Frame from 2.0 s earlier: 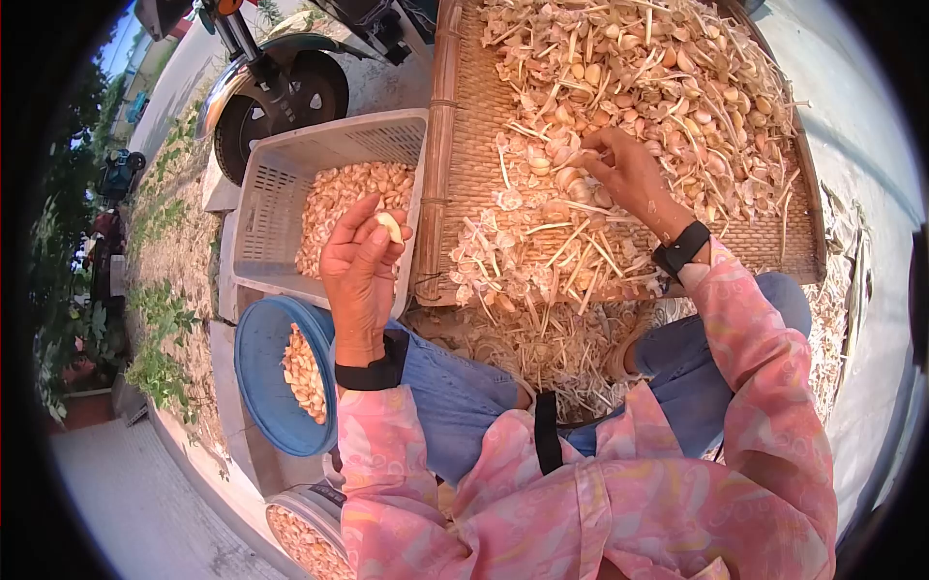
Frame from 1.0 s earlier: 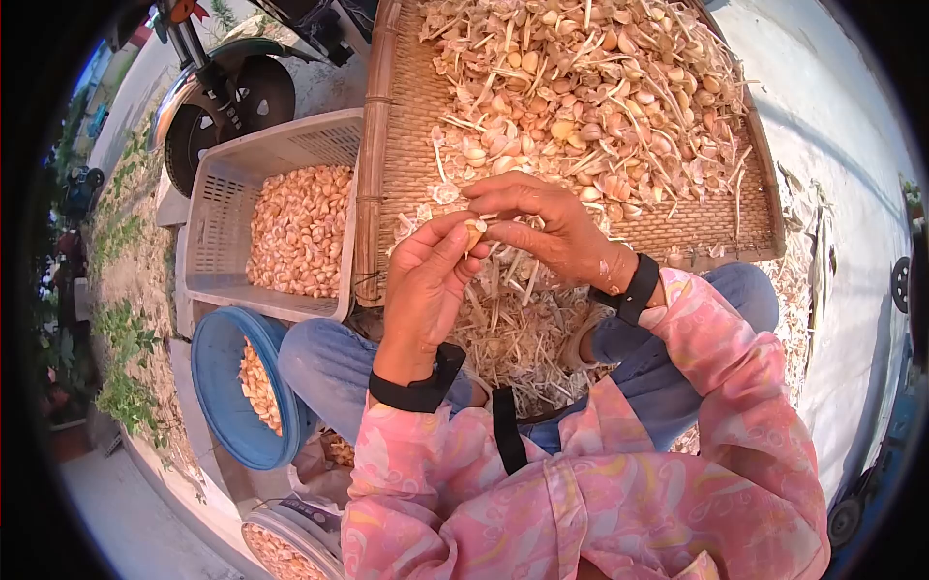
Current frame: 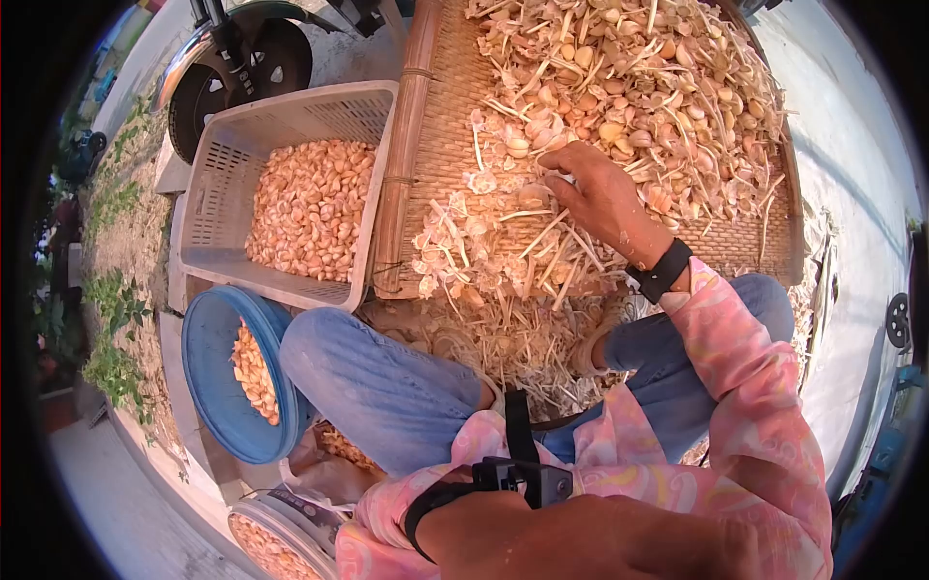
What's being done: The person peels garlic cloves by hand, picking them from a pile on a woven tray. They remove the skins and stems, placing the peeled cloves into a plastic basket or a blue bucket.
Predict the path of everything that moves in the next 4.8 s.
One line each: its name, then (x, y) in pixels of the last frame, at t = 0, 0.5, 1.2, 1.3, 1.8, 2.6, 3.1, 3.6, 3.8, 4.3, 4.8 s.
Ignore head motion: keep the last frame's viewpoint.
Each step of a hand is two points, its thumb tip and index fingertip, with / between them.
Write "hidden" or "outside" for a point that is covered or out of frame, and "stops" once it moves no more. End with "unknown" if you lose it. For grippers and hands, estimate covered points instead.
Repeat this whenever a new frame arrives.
yellowish garlic clove: (463, 241) (415, 245) hidden hidden hidden hidden hidden hidden hidden hidden hidden
small garlic clove: hidden hidden hidden (511, 148) (536, 186) (450, 226) hidden hidden hidden hidden hidden
pinkish garlic clove: hidden hidden hidden hidden hidden hidden hidden (532, 138) (559, 136) hidden hidden
right hand: (554, 181)/(548, 163) (471, 166)/(466, 156) (516, 160)/(509, 144) (508, 164)/(502, 148) (552, 185)/(553, 181) (409, 113)/(398, 103) (510, 139)/(506, 129) (553, 123)/(537, 128) (575, 109)/(549, 115) unknown

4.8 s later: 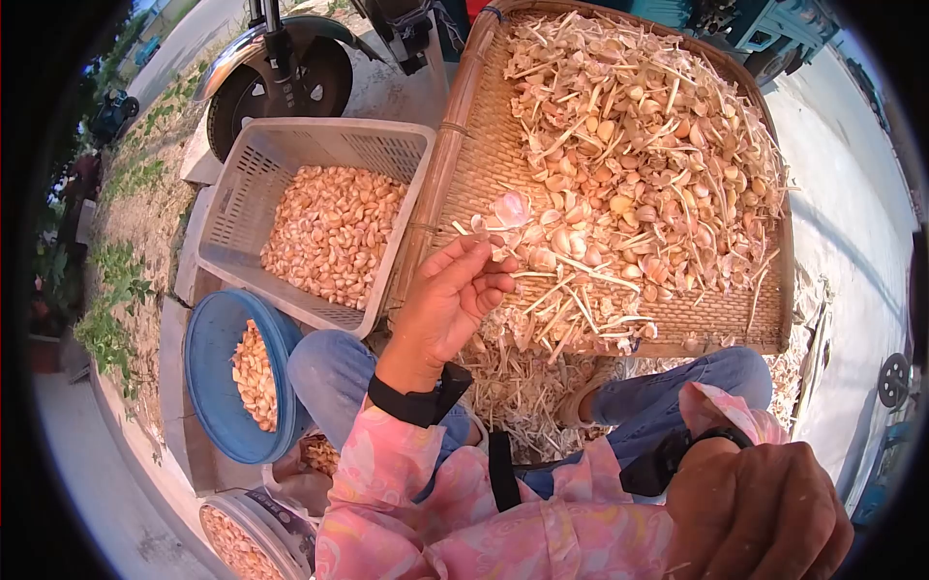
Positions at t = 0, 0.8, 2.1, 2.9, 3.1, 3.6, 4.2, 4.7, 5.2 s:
pointed garlic clove: hidden hidden (568, 201) (427, 230) (377, 244) (249, 288) hidden hidden hidden
dry white garlic stem: (498, 206) (498, 206) (523, 222) (459, 309) (432, 325) (386, 318) (500, 303) hidden hidden
left hand: (478, 246)/(489, 243) (410, 298)/(420, 304) (494, 222)/(501, 213) (476, 325)/(472, 320) (455, 345)/(456, 333) (415, 336)/(418, 324) (457, 317)/(461, 299) (532, 228)/(532, 214) (572, 247)/(572, 223)

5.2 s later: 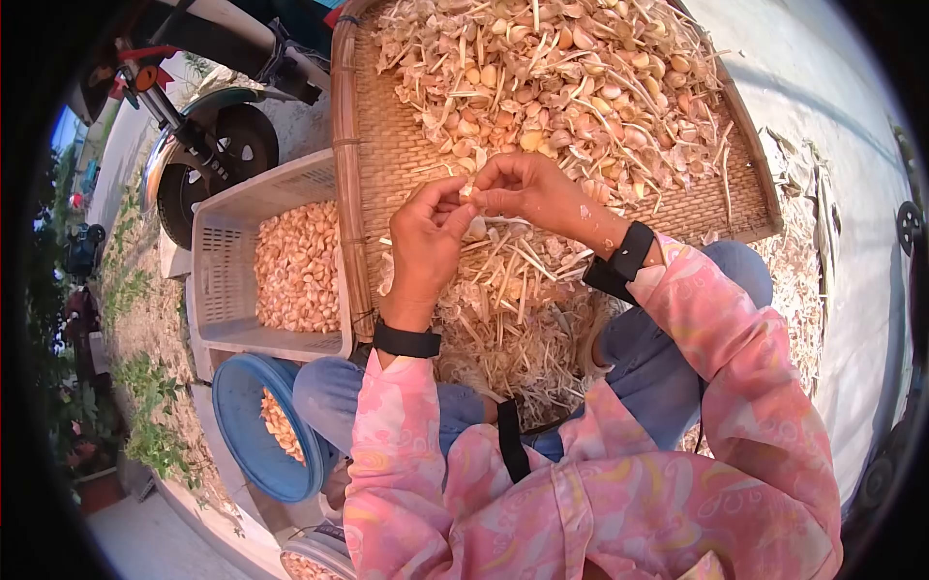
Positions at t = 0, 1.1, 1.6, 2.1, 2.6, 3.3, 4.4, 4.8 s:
small pale garlic clove: (467, 190) (464, 211) (460, 212) (471, 224) (477, 196) (466, 253) (473, 262) (474, 264)
left hand: (473, 206)/(465, 183) (466, 204)/(469, 199) (442, 214)/(453, 210) (464, 219)/(456, 228) (439, 249)/(413, 210) (435, 231)/(468, 212) (459, 254)/(468, 265) (451, 266)/(465, 271)
right hand: (479, 200)/(481, 198) (464, 222)/(470, 220) (468, 214)/(468, 221) (473, 227)/(471, 227) (473, 195)/(472, 199) (455, 275)/(438, 251) (489, 269)/(492, 259) (491, 263)/(493, 262)

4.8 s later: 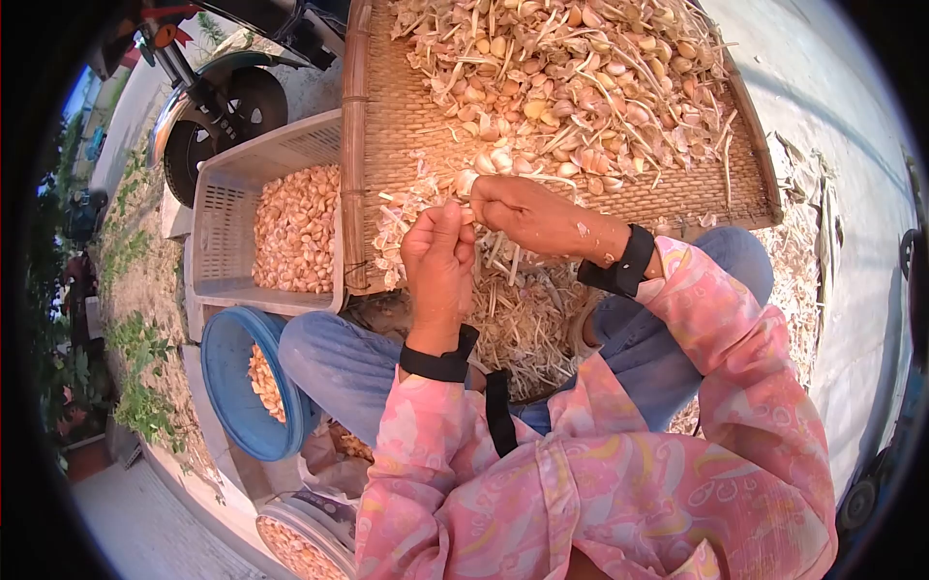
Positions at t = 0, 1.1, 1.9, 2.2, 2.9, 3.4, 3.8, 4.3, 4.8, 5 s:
small pale garlic clove: (467, 212) (439, 145) hidden hidden hidden hidden hidden hidden hidden hidden
plump garlic clove: hidden hidden (417, 219) (467, 152) (260, 264) hidden hidden hidden hidden hidden
cream garlic clove: hidden hidden hidden hidden hidden hidden hidden (477, 161) (479, 174) (460, 180)
left hand: (445, 211)/(458, 218) (430, 138)/(444, 139) (349, 247)/(365, 229) (460, 153)/(464, 149) (279, 248)/(273, 255) (313, 266)/(315, 258) (476, 145)/(477, 143) (464, 159)/(477, 156) (454, 175)/(471, 180) (443, 171)/(460, 168)
right hand: (485, 211)/(487, 213) (497, 130)/(491, 116) (430, 232)/(412, 191) (478, 156)/(480, 144) (508, 140)/(498, 131) (499, 147)/(494, 133) (483, 168)/(483, 150) (484, 169)/(482, 160) (493, 173)/(489, 173) (480, 183)/(483, 172)

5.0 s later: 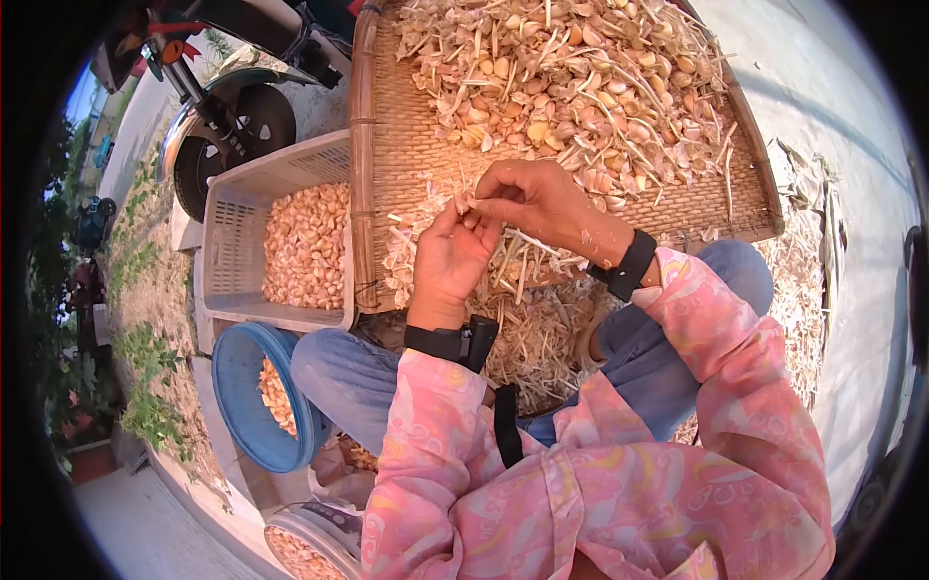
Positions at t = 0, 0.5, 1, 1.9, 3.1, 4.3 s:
cream garlic clove: (466, 204) (487, 224) hidden hidden hidden hidden
left hand: (450, 195)/(467, 192) (476, 213)/(497, 225) (329, 198)/(353, 198) (451, 203)/(450, 193) (480, 176)/(471, 165) (483, 380)/(520, 316)
right hand: (486, 207)/(488, 197) (484, 206)/(497, 198) (498, 240)/(511, 230) (500, 236)/(509, 227) (501, 215)/(507, 204) (491, 196)/(491, 188)

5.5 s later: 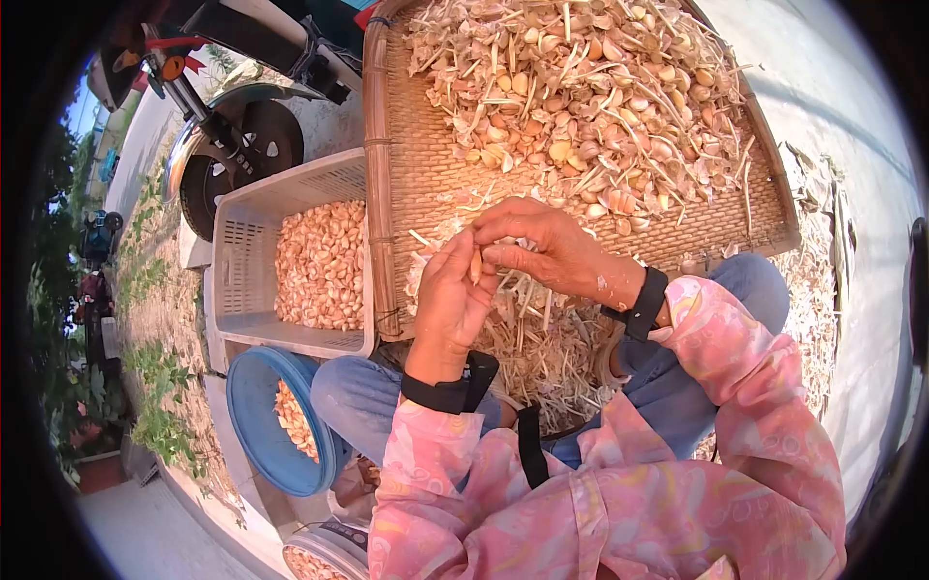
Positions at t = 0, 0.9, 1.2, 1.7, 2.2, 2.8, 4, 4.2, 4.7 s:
slender garlic clove: hidden (485, 185) (505, 226) (509, 224) (498, 243) (485, 221) hidden hidden hidden
left hand: (449, 234)/(477, 225) (483, 189)/(488, 183) (499, 226)/(503, 213) (500, 227)/(493, 202) (499, 253)/(491, 235) (482, 226)/(471, 204) (513, 245)/(508, 237) (489, 252)/(492, 243) (459, 163)/(445, 149)
right hand: (495, 255)/(485, 233) (520, 198)/(517, 181) (512, 234)/(512, 217) (534, 183)/(525, 185) (512, 247)/(515, 252) (529, 217)/(530, 234) (534, 246)/(538, 233) (525, 244)/(529, 241) (530, 257)/(544, 250)

